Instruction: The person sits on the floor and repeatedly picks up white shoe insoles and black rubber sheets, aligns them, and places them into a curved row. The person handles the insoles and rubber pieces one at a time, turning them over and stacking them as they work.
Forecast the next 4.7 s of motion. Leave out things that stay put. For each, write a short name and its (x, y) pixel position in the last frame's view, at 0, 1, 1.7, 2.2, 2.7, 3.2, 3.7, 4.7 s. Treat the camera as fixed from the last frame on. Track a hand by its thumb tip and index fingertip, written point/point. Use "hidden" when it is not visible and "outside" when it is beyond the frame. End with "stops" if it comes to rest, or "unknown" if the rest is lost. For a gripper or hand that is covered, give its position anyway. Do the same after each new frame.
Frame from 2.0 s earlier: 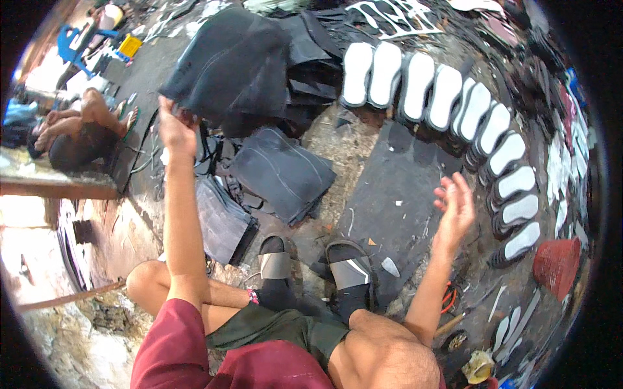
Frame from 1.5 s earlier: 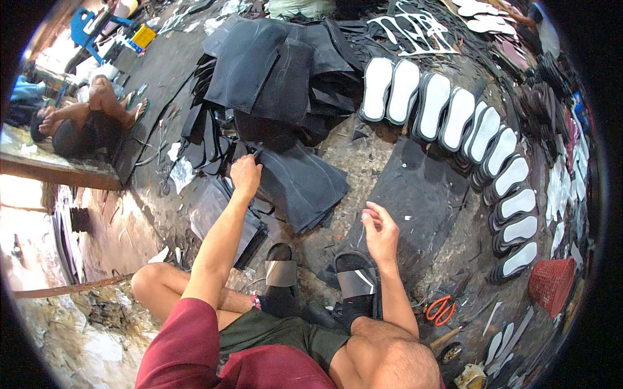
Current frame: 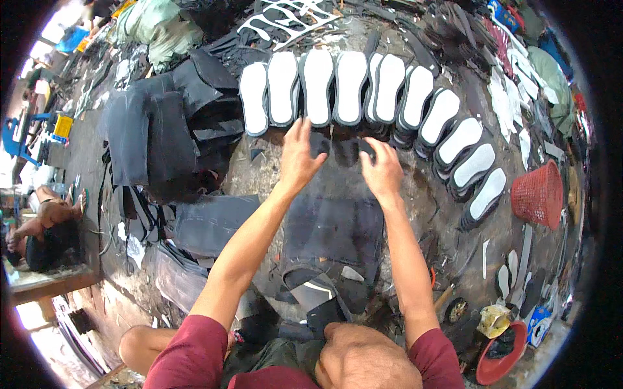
white insole with black backing: (318, 86) (283, 42) (344, 185) (336, 192) (355, 197) (314, 197) (296, 249) (296, 259)
white insole with black backing: hidden hidden (338, 168) (309, 169) (213, 244) (219, 221) stops
left hand: (323, 155)/(306, 117) (272, 28)/(278, 36) (320, 206)/(319, 185) (282, 214)/(284, 193) (141, 282)/(149, 258) (253, 242)/(234, 227) (301, 241)/(290, 213) (289, 233)/(289, 212)
right hand: (365, 154)/(370, 139) (305, 129)/(307, 123) (336, 199)/(356, 170) (348, 222)/(352, 194) (399, 204)/(393, 191) (336, 246)/(341, 217) (308, 240)/(328, 195) (309, 203)/(317, 181)

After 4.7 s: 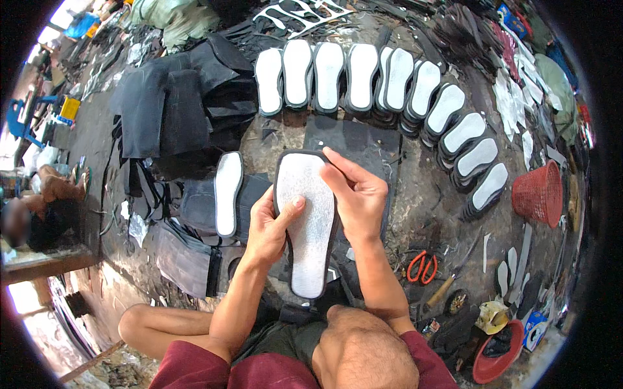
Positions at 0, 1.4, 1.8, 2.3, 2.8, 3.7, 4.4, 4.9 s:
white insole with black backing: (308, 224) (321, 250) (315, 208) (323, 193) (423, 203) (368, 205) (340, 228) (339, 229)
left hand: (302, 199)/(301, 181) (330, 230)/(336, 215) (285, 162)/(305, 162) (319, 204)/(323, 196) (333, 231)/(335, 204) (320, 204)/(317, 188) (298, 226)/(291, 218) (298, 225)/(290, 221)
right hand: (324, 169)/(331, 149) (345, 205)/(341, 194) (328, 222)/(346, 178) (361, 203)/(371, 168) (467, 217)/(478, 197) (418, 214)/(425, 198) (377, 233)/(385, 220) (378, 233)/(386, 220)

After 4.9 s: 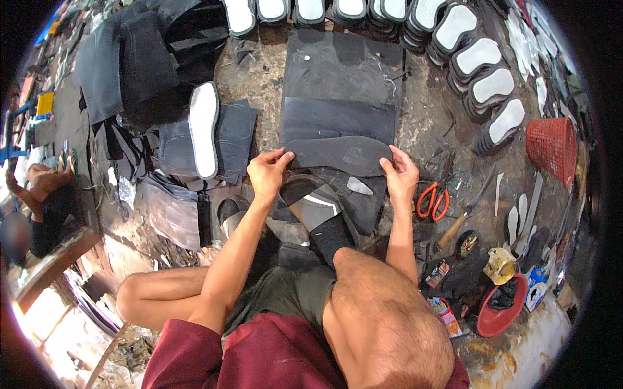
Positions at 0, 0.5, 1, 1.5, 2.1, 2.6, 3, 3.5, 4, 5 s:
black rubber sheet: (339, 126) (339, 126) (366, 102) (327, 89) (321, 129) (321, 129) (321, 129) (321, 129) (322, 135) (246, 196)
white insole with black backing: (338, 156) (340, 153) hidden hidden (320, 109) (320, 109) (320, 109) (320, 109) (315, 109) hidden
white insole with black backing: (203, 129) (203, 129) (203, 129) (203, 129) (223, 122) (335, 140) (331, 142) (329, 142) (327, 149) hidden
left hand: (290, 154)/(280, 151) (325, 171)/(334, 156) (309, 104)/(323, 110) (310, 131)/(317, 116) (218, 158)/(216, 138) (294, 152)/(284, 138) (292, 153)/(280, 144) (289, 152)/(276, 144) (272, 161)/(276, 152) (250, 110)/(287, 65)
right hand: (382, 160)/(391, 146) (389, 159)/(409, 146) (393, 139)/(409, 109) (346, 190)/(342, 147) (395, 113)/(413, 85) (382, 132)/(390, 119) (374, 135)/(383, 122) (376, 136)/(392, 123) (376, 135)/(378, 128) (307, 150)/(332, 104)

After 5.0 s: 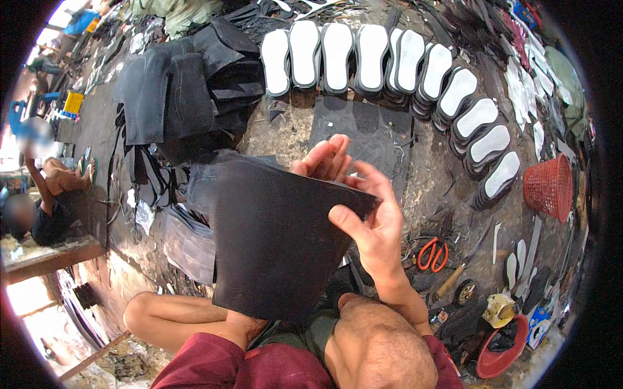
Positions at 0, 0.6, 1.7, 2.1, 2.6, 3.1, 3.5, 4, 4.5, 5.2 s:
black rubber sheet: (282, 238) (308, 234) (144, 84) stops
black rubber sheet: (202, 185) (202, 185) (216, 187) (221, 182) (346, 178) stops
white insole with black backing: hidden hidden hidden hidden hidden hidden hidden outside (336, 135) (289, 187)
white insole with black backing: hidden hidden hidden hidden (377, 55) (377, 55) (374, 52) outside (353, 126) (478, 148)
left hand: (290, 171)/(321, 139) (294, 198)/(295, 181) (189, 191)/(192, 189) (196, 191)/(201, 187) (184, 203)/(175, 201) (353, 112)/(350, 101) (368, 111)/(366, 87) (373, 108)/(363, 83) (336, 169)/(347, 143) (254, 221)/(292, 204)
right hand: (332, 207)/(353, 173) (328, 182)/(321, 178) (242, 200)/(238, 190) (210, 204)/(211, 197) (392, 208)/(389, 208) (373, 101)/(364, 72) (370, 91)/(357, 68) outside (357, 187)/(359, 157) (530, 184)/(531, 169)

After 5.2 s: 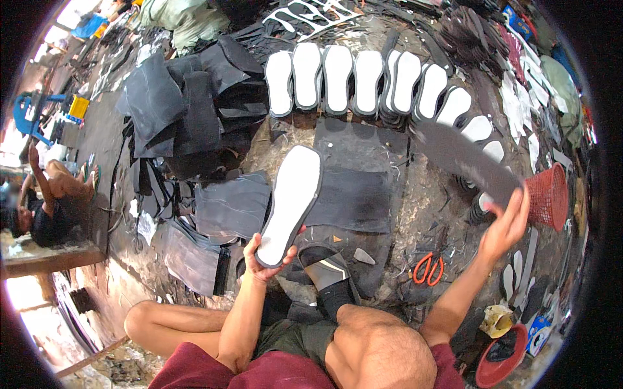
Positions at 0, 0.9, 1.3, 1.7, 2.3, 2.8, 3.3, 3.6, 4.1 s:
black rubber sheet: (347, 201) (347, 201) (347, 201) (347, 201) (347, 189) (341, 190) (341, 190) (341, 190) (374, 188)
white insole with black backing: (290, 204) (350, 186) (354, 191) (421, 215) (428, 176) (342, 212) (341, 215) (347, 215) hidden
white insole with black backing: (469, 163) (415, 228) stops
left hand: (256, 235)/(292, 220) (346, 238)/(339, 199) (348, 233)/(351, 203) (348, 232)/(344, 200) (340, 193)/(341, 184) (304, 214)/(294, 209) (304, 218)/(292, 212) (331, 227)/(337, 211) (336, 197)/(348, 197)
right hand: (519, 194)/(520, 180) (372, 189)/(373, 177) (381, 224)/(385, 195) (475, 213)/(479, 194) (469, 204)/(477, 194) (381, 211)/(389, 199) (379, 215)/(387, 205) (377, 216)/(388, 207) (379, 227)/(392, 206)

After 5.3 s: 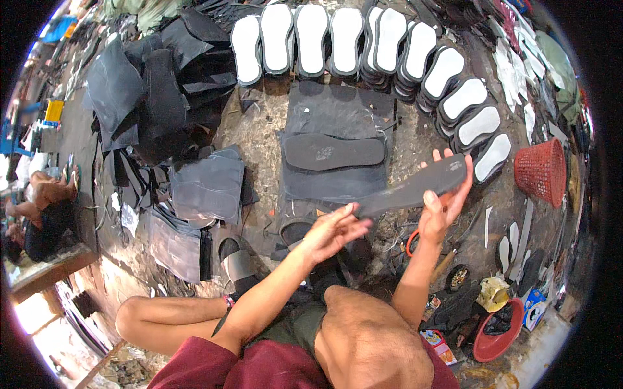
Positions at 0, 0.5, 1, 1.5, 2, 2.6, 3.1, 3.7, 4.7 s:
black rubber sheet: (333, 177) (333, 177) (333, 177) (330, 181) (282, 218) (267, 229) (258, 248) (318, 223) (110, 100)
white insole with black backing: (334, 152) (334, 152) (334, 152) (324, 162) hidden hidden hidden hidden hidden
white insole with black backing: (413, 189) (337, 183) (337, 184) (330, 192) hidden hidden hidden hidden hidden
left hand: (351, 207)/(358, 206) (297, 183)/(287, 175) (298, 183)/(288, 173) (285, 194)/(287, 184) (282, 154)/(298, 145) (247, 147)/(277, 133) (243, 150)/(316, 152) (298, 196)/(302, 153) (143, 183)/(142, 180)
right hand: (426, 184)/(463, 153) (378, 184)/(387, 172) (377, 185)/(387, 176) (367, 190)/(382, 184) (312, 305)/(298, 278) (317, 184)/(327, 148) (326, 216)/(339, 201) (310, 196)/(317, 158) (317, 156)/(323, 134)

